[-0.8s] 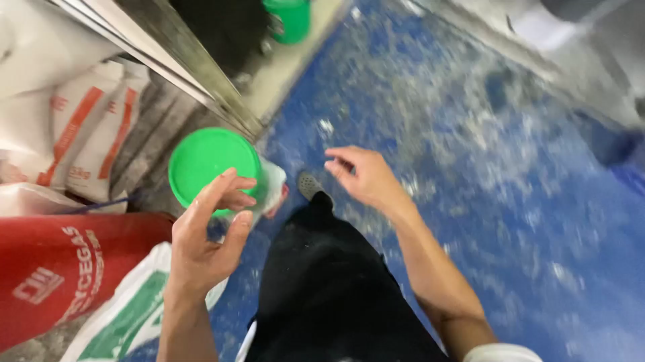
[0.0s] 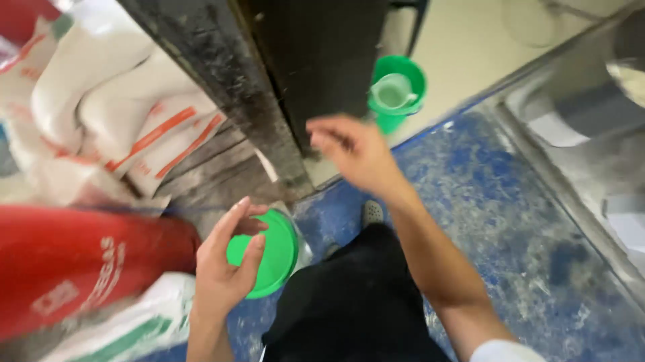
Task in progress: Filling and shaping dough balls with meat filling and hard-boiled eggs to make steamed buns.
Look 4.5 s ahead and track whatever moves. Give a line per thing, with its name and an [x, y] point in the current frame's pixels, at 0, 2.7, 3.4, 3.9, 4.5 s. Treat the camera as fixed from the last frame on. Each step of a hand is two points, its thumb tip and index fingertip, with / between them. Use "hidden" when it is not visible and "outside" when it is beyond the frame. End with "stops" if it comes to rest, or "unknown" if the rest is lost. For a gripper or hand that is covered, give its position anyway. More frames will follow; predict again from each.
left hand: [259, 234]/[243, 198] [321, 175]/[295, 156] [302, 190]/[280, 168] [288, 217]/[263, 207] outside

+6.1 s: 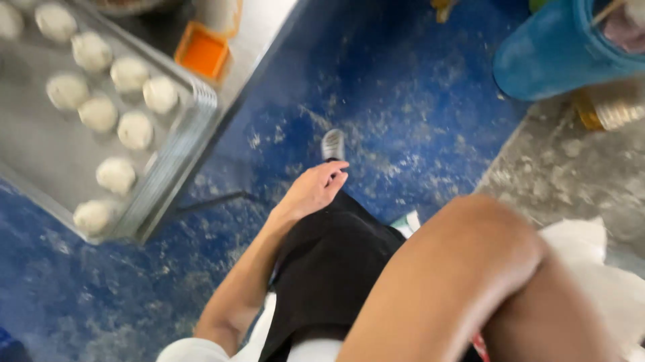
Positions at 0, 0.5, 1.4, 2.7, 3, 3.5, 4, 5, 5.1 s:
dough piece (first bun): hidden hidden outside outside outside outside [182, 20] outside outside
left hand: [345, 173]/[346, 160] outside outside outside outside outside [170, 20]/[172, 21] outside outside

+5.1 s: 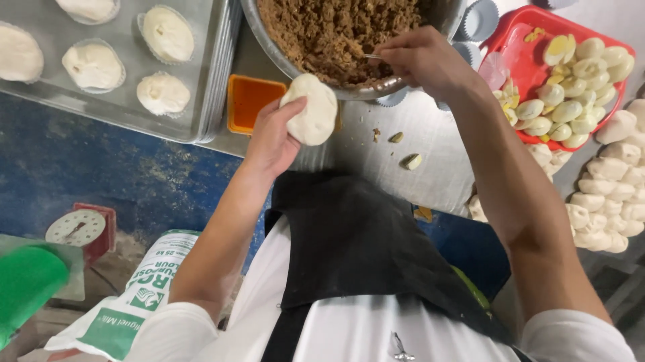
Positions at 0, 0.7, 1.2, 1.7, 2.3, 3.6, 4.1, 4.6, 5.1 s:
dough piece (first bun): [310, 110] [321, 62] [291, 78] [329, 61] [326, 75] [346, 70] [362, 122] [356, 151] [337, 118]
metal spoon: [368, 55] [368, 18] [358, 55] [340, 59] [374, 78] hidden [384, 68] stops
hard-boiled egg wedge: [411, 162] [411, 162] [411, 162] hidden hidden [425, 160] [421, 158] hidden hidden
left hand: [302, 96]/[314, 88] [305, 48]/[316, 31] [289, 72]/[285, 52] [310, 53]/[322, 39] [335, 71]/[327, 49] [348, 72]/[344, 45] [367, 124]/[360, 99] [362, 144]/[362, 119] [343, 112]/[347, 83]
right hand: [388, 54]/[379, 58] [390, 64]/[386, 44] [382, 57]/[373, 58] [371, 102]/[362, 76] [385, 123]/[383, 99] [418, 159]/[430, 156] [421, 166]/[419, 154] [372, 172]/[382, 164] [353, 140]/[352, 127]

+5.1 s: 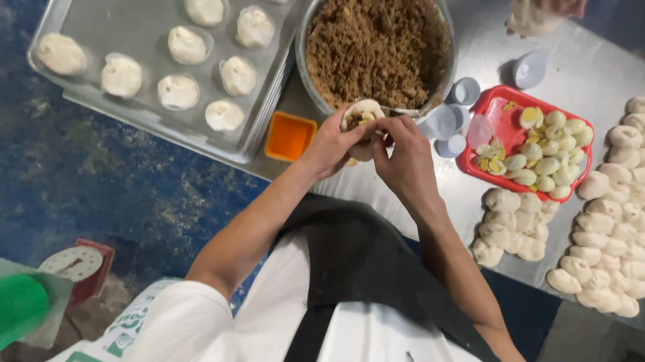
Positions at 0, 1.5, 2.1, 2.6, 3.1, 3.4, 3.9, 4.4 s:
dough piece (first bun): [363, 125] [358, 93] [368, 94] [367, 114] [372, 115] [375, 119] [372, 101] [372, 107]
hard-boiled egg wedge: hidden [358, 93] [365, 99] [365, 114] [367, 111] [368, 110] [370, 107] hidden
left hand: [367, 124]/[370, 106] [359, 95]/[355, 68] [367, 104]/[369, 76] [369, 119]/[378, 94] [376, 123]/[389, 102] [367, 129]/[390, 106] [362, 98]/[370, 80] [356, 94]/[371, 90]
right hand: [376, 136]/[376, 125] [371, 121]/[380, 111] [386, 110]/[400, 99] [377, 124]/[394, 94] [383, 125]/[391, 107] [381, 131]/[385, 116] [377, 118]/[392, 101] [373, 120]/[385, 106]

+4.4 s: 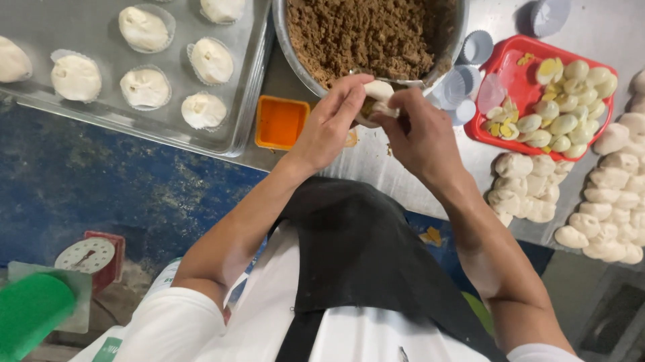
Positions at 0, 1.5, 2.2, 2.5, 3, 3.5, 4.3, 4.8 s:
dough piece (first bun): [377, 102] [335, 98] [339, 108] [346, 123] [348, 137] [372, 162] [410, 179] [442, 188]
left hand: [358, 91]/[373, 80] [306, 67]/[344, 71] [324, 78]/[349, 77] [338, 95]/[357, 94] [344, 100]/[355, 126] [369, 125]/[386, 149] [401, 141]/[398, 144] [434, 129]/[429, 122]
right hand: [379, 117]/[392, 100] [355, 113]/[365, 101] [351, 120]/[359, 111] [355, 136]/[361, 124] [359, 153]/[366, 141] [359, 182]/[385, 146] [403, 188]/[421, 167] [433, 192]/[454, 179]

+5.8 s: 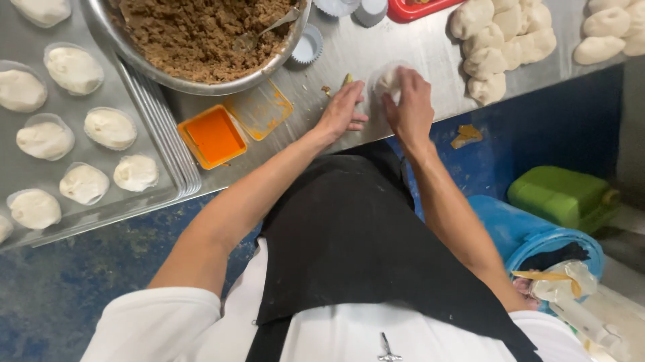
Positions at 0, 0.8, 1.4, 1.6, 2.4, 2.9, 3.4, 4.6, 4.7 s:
metal spoon: [264, 31] [264, 31] [264, 31] [264, 31] [264, 31] [264, 31] [264, 31] [230, 26] [198, 12]
dough piece (second bun): [487, 88] [440, 109] [466, 117] [483, 110] [311, 101] [272, 124] [247, 136] [194, 120] [178, 131]
small dough piece: [485, 63] [463, 83] [449, 68] [454, 71] [440, 68] stops
left hand: [359, 84]/[362, 84] [397, 75]/[405, 89] [470, 58]/[462, 63] [458, 41]/[457, 53] [297, 23]/outside [217, 83]/[277, 67] [229, 119]/[253, 120] [166, 109]/[190, 100] [156, 117]/[176, 108]
right hand: [382, 97]/[403, 62] [442, 112]/[446, 106] [470, 122]/[475, 108] [507, 107]/[492, 96] [323, 73]/outside [289, 125]/[296, 109] [268, 73]/[264, 59] [234, 32]/[243, 35] [206, 18]/[215, 22]

